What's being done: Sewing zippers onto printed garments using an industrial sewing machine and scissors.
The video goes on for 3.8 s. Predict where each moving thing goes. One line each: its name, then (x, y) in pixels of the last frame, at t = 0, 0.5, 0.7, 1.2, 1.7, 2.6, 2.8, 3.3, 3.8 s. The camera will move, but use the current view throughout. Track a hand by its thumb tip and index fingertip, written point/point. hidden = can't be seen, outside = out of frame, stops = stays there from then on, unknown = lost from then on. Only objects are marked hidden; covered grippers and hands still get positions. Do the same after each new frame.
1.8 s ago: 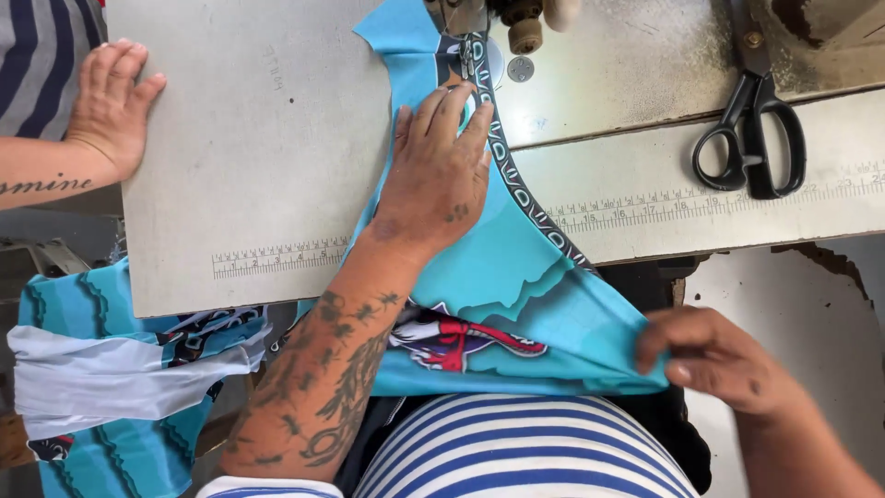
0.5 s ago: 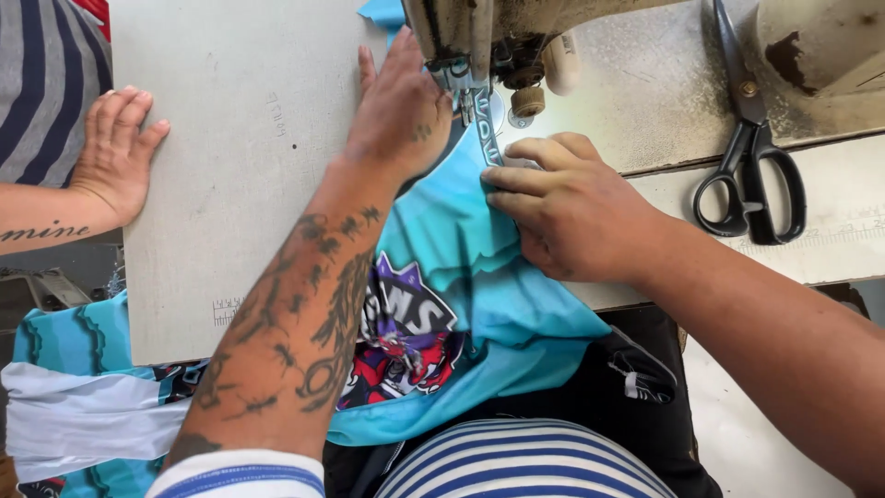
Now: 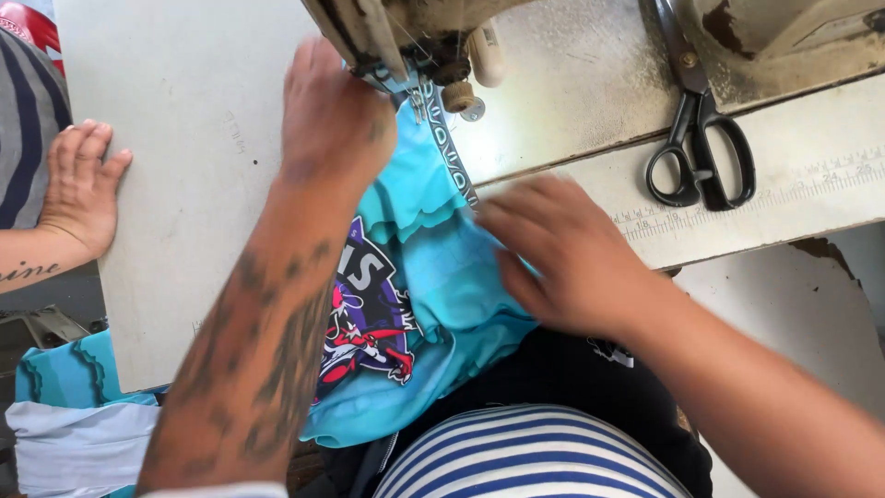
turquoise Dragons jersey panel with black trim: (415, 284) (403, 271) (398, 276) (384, 264) (383, 260) (346, 209) (316, 196) (280, 207) (280, 191)
black patterned trim strip: (595, 328) (580, 310) (617, 276) (586, 277) (549, 278) (487, 243) (495, 229) (493, 258) (520, 258)
left hand: (384, 80)/(382, 40) (432, 183)/(432, 138) (419, 194)/(427, 155) (422, 189)/(405, 140) (402, 126)/(399, 82) (426, 272)/(379, 218) (369, 269)/(347, 205) (400, 161)/(425, 129) (426, 199)/(435, 158)
right hand: (504, 247)/(479, 218) (624, 350)/(610, 360) (694, 313)/(685, 321) (519, 255)/(481, 225) (486, 214)/(449, 180) (478, 264)/(519, 246) (537, 285)/(527, 277) (504, 223)/(490, 204) (499, 236)/(469, 213)

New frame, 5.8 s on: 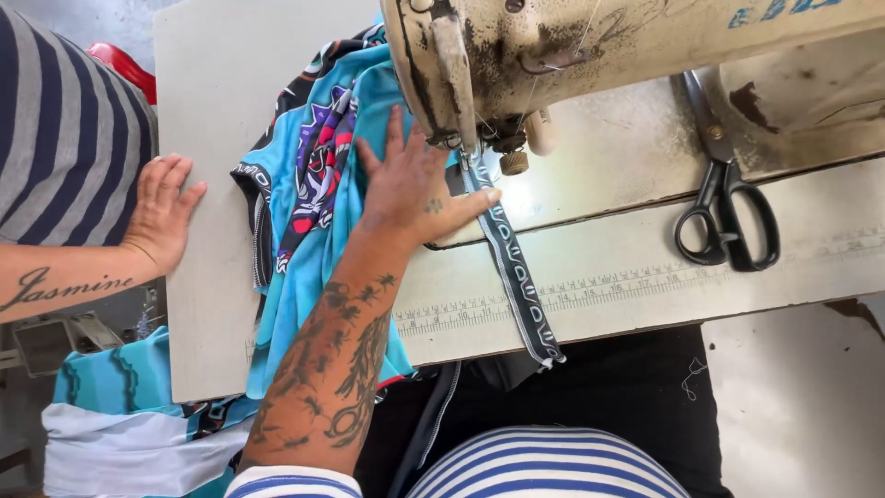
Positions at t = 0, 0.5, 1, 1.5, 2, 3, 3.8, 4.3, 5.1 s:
turquoise Dragons jersey panel with black trim: (325, 194) (231, 260) (239, 277) (245, 273) (253, 310) (271, 388) (318, 352) (318, 350) (324, 346)
black tailor scissors: (722, 177) (722, 177) (678, 279) (424, 346) (792, 223) (697, 230) hidden hidden (497, 412)
black patterned trim strip: (526, 297) (443, 295) (452, 319) (447, 323) hidden hidden hidden hidden hidden
left hand: (495, 196)/(450, 129) (354, 274)/(279, 215) (379, 303)/(301, 237) (378, 312)/(305, 245) unknown

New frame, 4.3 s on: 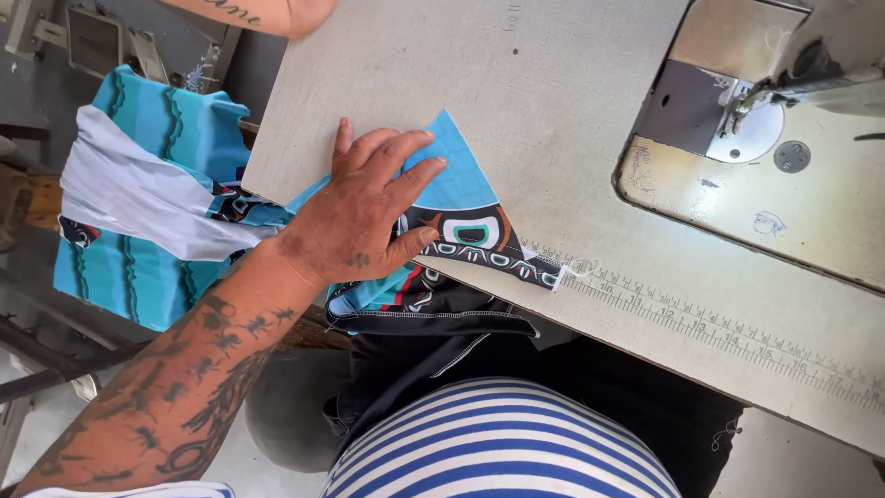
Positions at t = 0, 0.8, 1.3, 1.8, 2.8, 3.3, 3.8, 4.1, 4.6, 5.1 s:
turquoise Dragons jersey panel with black trim: (436, 221) (443, 221) (446, 220) (446, 216) (449, 216) (444, 214) (441, 213) (442, 208) stops
black tailor scissors: hidden (579, 390) (574, 378) (574, 381) (566, 352) (550, 322) (549, 313) (530, 282) (529, 275) (521, 261)

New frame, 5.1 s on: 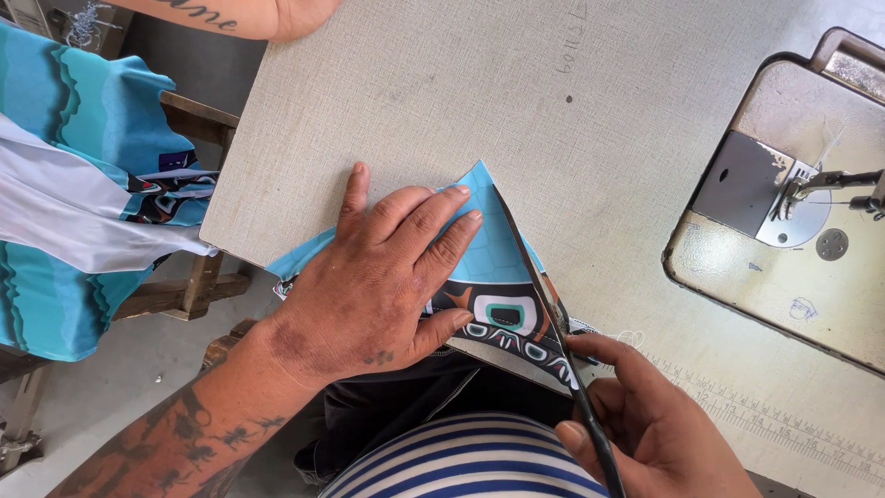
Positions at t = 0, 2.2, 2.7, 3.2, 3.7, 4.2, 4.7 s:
turquoise Dragons jersey panel with black trim: (477, 274) hidden (554, 325) (550, 333) (556, 296) (496, 274) (505, 322)
black tailor scissors: (560, 339) outside outside outside outside outside outside

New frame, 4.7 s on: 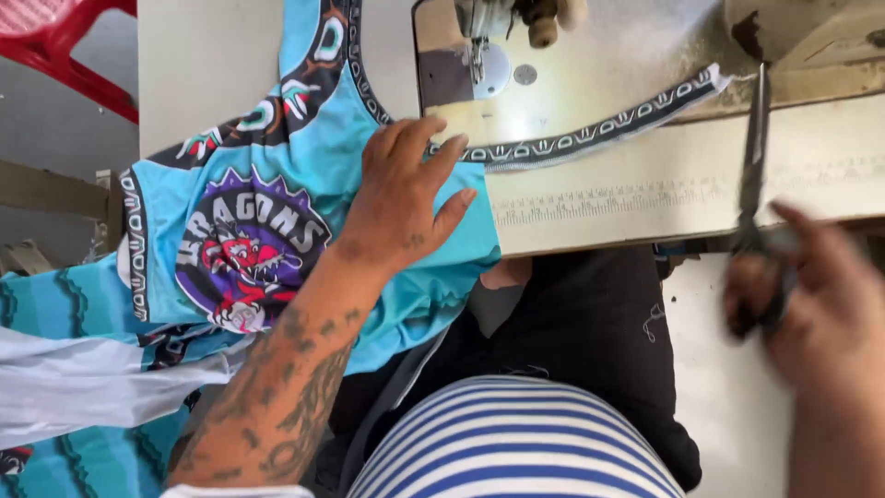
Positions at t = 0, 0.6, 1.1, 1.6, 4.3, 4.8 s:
turquoise Dragons jersey panel with black trim: (297, 221) (299, 229) (300, 222) (301, 221) (854, 469) hidden
black tailor scissors: (752, 235) (589, 343) (517, 297) (503, 266) (799, 172) hidden
left hand: (471, 195)/(460, 148) (484, 228)/(477, 170) (486, 221)/(480, 158) (486, 225)/(481, 158) (461, 278)/(472, 235) (293, 386)/(296, 389)
right hand: (749, 269)/(774, 204) (611, 377)/(602, 310) (516, 326)/(514, 279) (497, 309)/(503, 262) unknown

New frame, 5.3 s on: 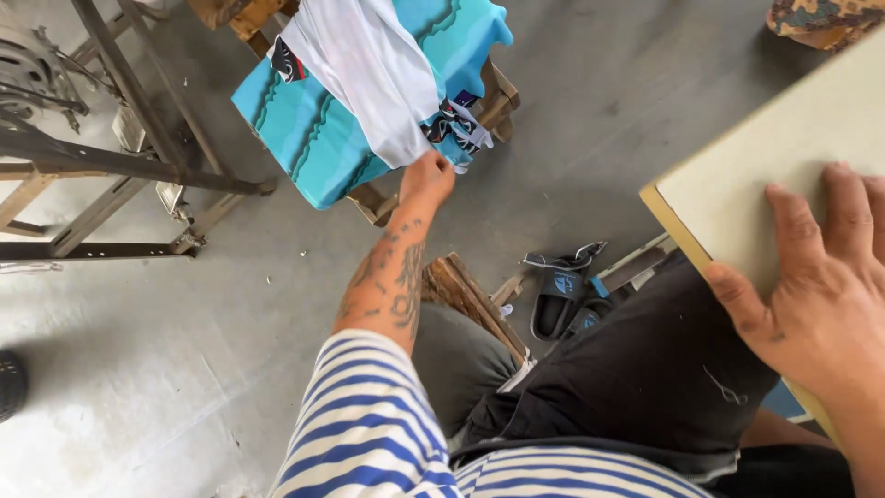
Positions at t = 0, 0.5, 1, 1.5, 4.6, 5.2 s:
turquoise Dragons jersey panel with white back: (366, 69) (365, 48) (314, 19) (756, 228) outside outside
left hand: (446, 164)/(449, 171) (428, 101)/(414, 100) outside outside outside outside
right hand: (712, 271)/(777, 188) (683, 228)/(771, 136) (688, 231)/(774, 138) outside outside outside

